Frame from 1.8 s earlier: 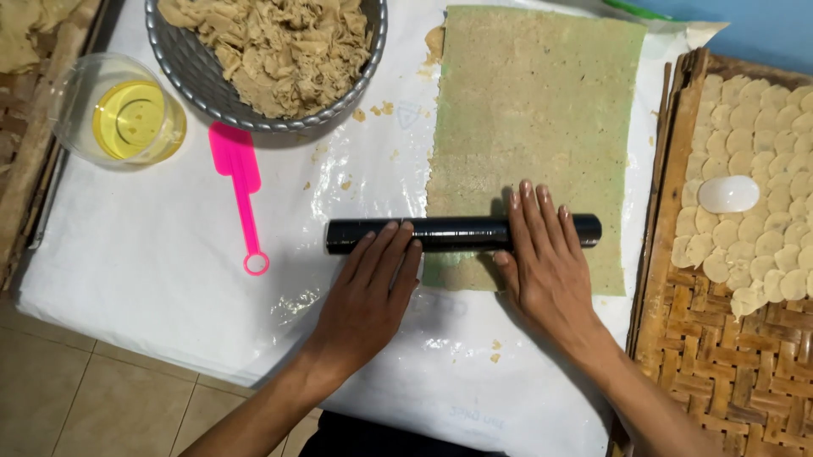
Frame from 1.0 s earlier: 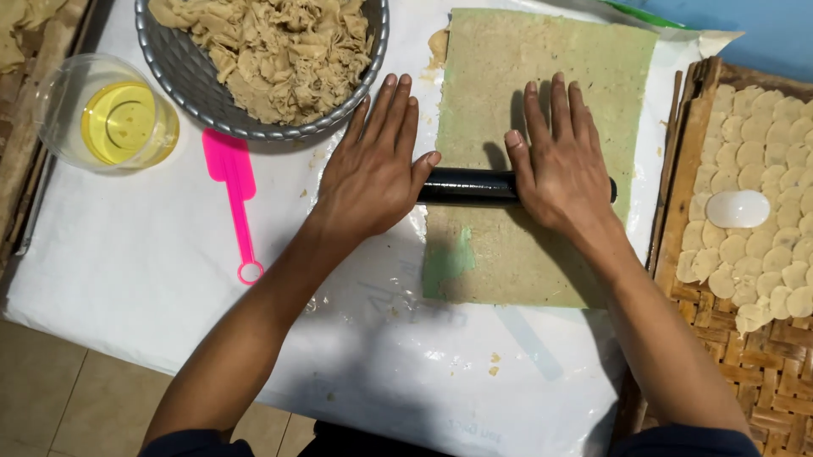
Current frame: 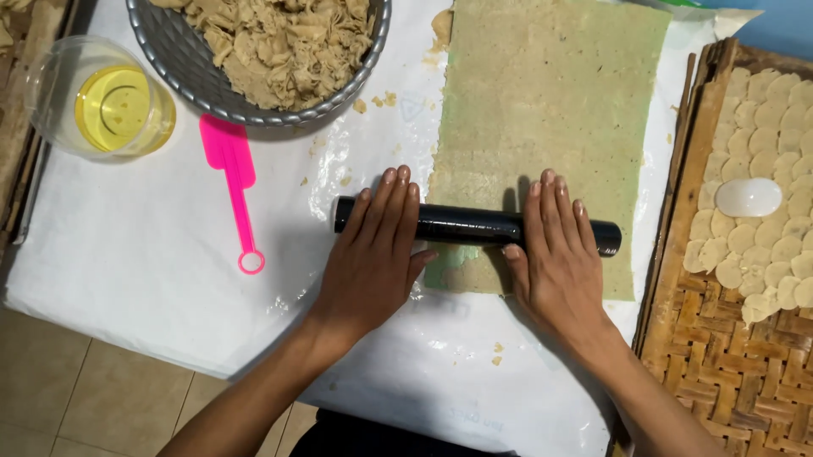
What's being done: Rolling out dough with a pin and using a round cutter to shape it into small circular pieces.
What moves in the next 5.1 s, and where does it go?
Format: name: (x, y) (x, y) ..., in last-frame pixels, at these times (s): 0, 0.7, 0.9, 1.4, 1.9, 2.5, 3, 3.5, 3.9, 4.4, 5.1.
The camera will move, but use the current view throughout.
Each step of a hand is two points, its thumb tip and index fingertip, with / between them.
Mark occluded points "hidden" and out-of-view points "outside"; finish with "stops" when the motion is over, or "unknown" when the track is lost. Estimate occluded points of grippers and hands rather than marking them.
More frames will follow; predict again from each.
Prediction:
black rolling pin: (478, 226) (465, 252) (464, 269) (473, 311) (477, 237) (475, 244) (479, 301) (488, 279) (479, 238) (481, 316) (478, 309)
left hand: (437, 247)/(413, 186) (431, 261)/(400, 197) (423, 302)/(399, 241) (422, 323)/(411, 287) (441, 243)/(419, 186) (434, 270)/(409, 209) (428, 322)/(413, 279) (440, 302)/(426, 252) (448, 224)/(415, 160) (430, 336)/(423, 312) (432, 325)/(417, 294)
right hand: (507, 245)/(536, 186) (508, 255)/(539, 198) (507, 297)/(534, 243) (519, 327)/(525, 281) (487, 210)/(499, 163) (495, 248)/(521, 188) (505, 342)/(515, 297) (495, 284)/(517, 225) (490, 205)/(508, 148) (501, 356)/(503, 305) (443, 76)/(448, 38)

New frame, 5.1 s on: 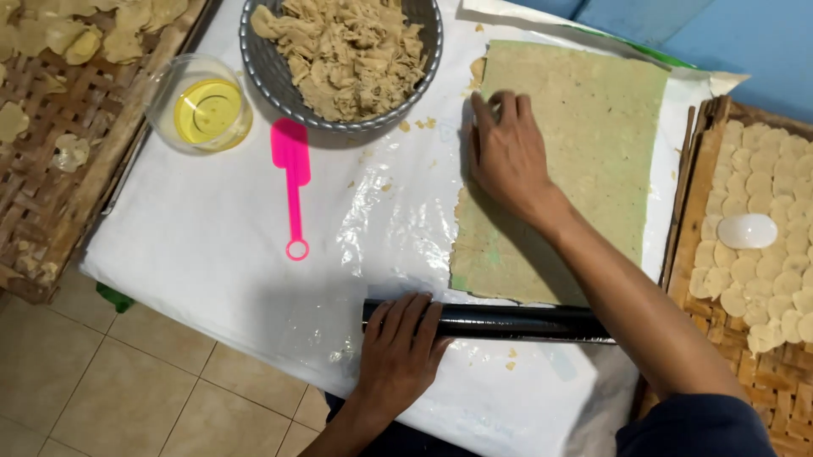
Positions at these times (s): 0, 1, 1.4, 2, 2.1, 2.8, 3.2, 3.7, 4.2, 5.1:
small dough scrap: (478, 69) (465, 68) (470, 54) (468, 76) (468, 76) (386, 39) hidden hidden hidden (510, 236)
left hand: (449, 336)/(438, 302) (447, 346)/(438, 313) (446, 346)/(437, 313) (445, 342)/(436, 306) (446, 342)/(436, 307) (447, 345)/(438, 311) (447, 347)/(437, 314) (449, 347)/(439, 313) (449, 347)/(439, 314) (457, 339)/(454, 304)
right hand: (469, 122)/(474, 93) (475, 65)/(471, 66) (487, 71)/(476, 51) (468, 84)/(464, 75) (463, 81)/(463, 77) (391, 35)/(406, 65) (418, 35)/(416, 51) (368, 74)/(372, 93) (381, 73)/(378, 75) (511, 239)/(503, 232)

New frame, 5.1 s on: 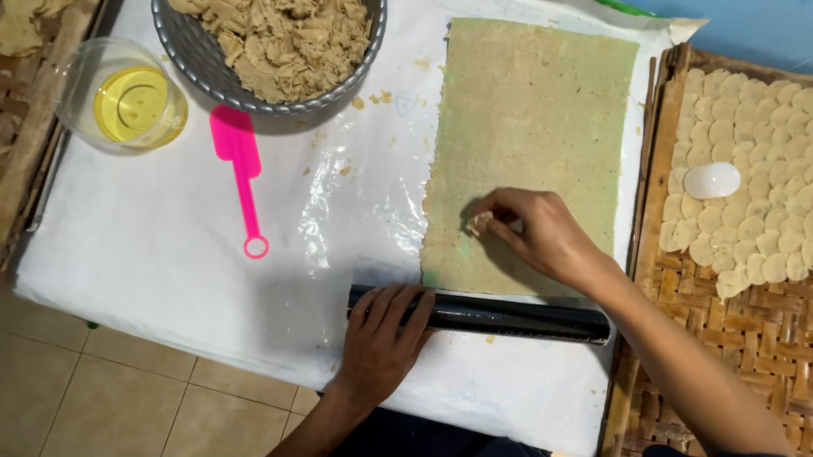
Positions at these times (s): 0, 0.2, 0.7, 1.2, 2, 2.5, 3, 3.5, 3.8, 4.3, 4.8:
black rolling pin: (478, 315) (480, 320) (470, 247) (469, 209) (465, 237) (471, 239) (461, 285) (452, 330) (452, 341) stops
left hand: (435, 325)/(429, 291) (435, 329)/(429, 297) (432, 265)/(427, 221) (451, 198)/(422, 147) (439, 270)/(417, 207) (457, 204)/(430, 154) (435, 306)/(421, 249) (421, 345)/(398, 311) (419, 351)/(403, 317) (422, 353)/(407, 318) (414, 349)/(409, 310)
right hand: (484, 218)/(476, 211) (478, 231)/(468, 208) (511, 225)/(511, 214) (495, 172)/(505, 130) (484, 238)/(499, 184) (506, 194)/(524, 152) (490, 303)/(513, 250) (496, 357)/(503, 329) (471, 350)/(472, 315) (443, 278)/(436, 260) (437, 245)/(424, 218)

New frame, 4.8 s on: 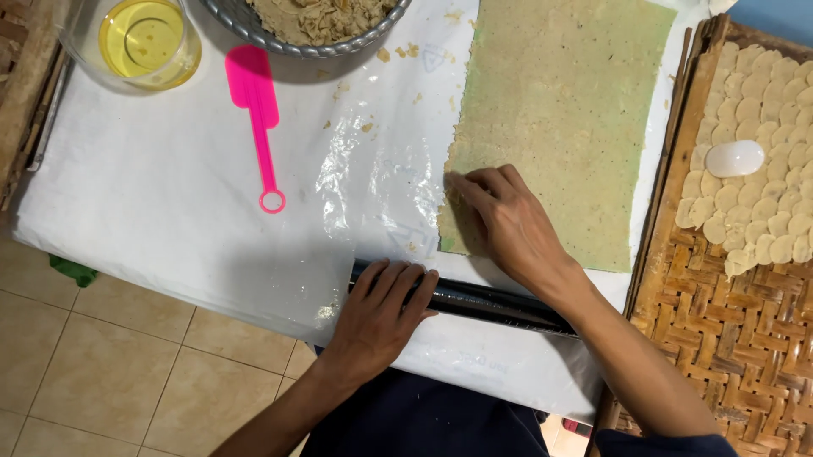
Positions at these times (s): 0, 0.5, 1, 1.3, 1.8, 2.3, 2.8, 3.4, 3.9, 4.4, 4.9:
black rolling pin: (476, 302) (472, 192) (473, 203) (477, 186) (470, 214) (466, 257) (477, 221) (468, 257) (455, 316) (443, 310) (444, 314)
left hand: (433, 310)/(432, 271) (443, 205)/(432, 159) (443, 238)/(427, 171) (464, 190)/(438, 122) (453, 219)/(430, 157) (425, 293)/(427, 255) (449, 234)/(440, 190) (444, 267)/(431, 211) (429, 326)/(412, 300) (415, 319)/(396, 296) (419, 322)/(396, 303)
right hand: (463, 205)/(451, 176) (503, 175)/(503, 137) (493, 215)/(517, 158) (509, 168)/(528, 120) (503, 221)/(536, 171) (496, 324)/(508, 268) (529, 176)/(535, 158) (509, 262)/(538, 218) (522, 301)/(528, 288) (430, 267)/(447, 211) (425, 277)/(430, 220)

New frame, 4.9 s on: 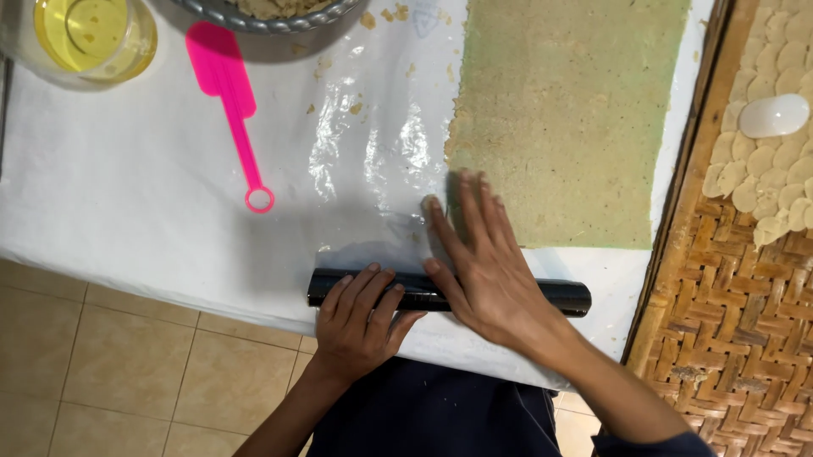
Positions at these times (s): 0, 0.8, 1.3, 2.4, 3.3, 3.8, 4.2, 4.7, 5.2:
black rolling pin: (448, 293) (450, 288) (451, 284) (379, 72) (368, 17) stops
white round plastic cutter: (774, 116) (774, 116) (774, 116) (774, 116) outside (594, 23) (502, 28) (490, 28) (565, 24)
green mat with rolled dough sheet: (563, 96) (563, 96) (563, 96) (563, 96) (555, 120) (546, 191) stops
left hand: (423, 304)/(397, 286) (424, 299)/(399, 280) (427, 294)/(403, 273) (383, 140)/(353, 103) outside (446, 13)/outside (462, 22)/(488, 4) (462, 29)/(478, 6) (455, 18)/outside
right hand: (427, 261)/(431, 197) (437, 179)/(449, 131) (433, 151)/(440, 129) (711, 43)/outside outside (571, 34)/outside (486, 34)/outside (479, 35)/(505, 10) (552, 30)/outside

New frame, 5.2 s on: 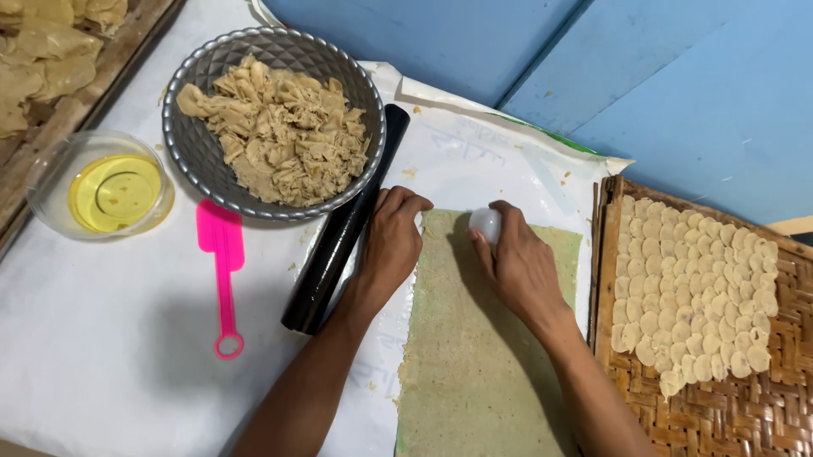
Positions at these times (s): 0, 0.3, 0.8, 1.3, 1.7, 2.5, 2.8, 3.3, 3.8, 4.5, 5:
white round plastic cutter: (485, 225) (472, 231) (465, 222) (509, 230) (496, 231) (524, 224) (533, 240) (518, 227) (544, 232) (547, 238) (559, 240)
right hand: (478, 232)/(497, 209) (463, 241)/(480, 216) (458, 226)/(473, 219) (502, 236)/(518, 216) (486, 238)/(503, 219) (516, 229)/(528, 219) (524, 248)/(540, 225) (510, 228)/(524, 231) (540, 234)/(546, 228) (539, 234)/(554, 244) (554, 243)/(563, 239)

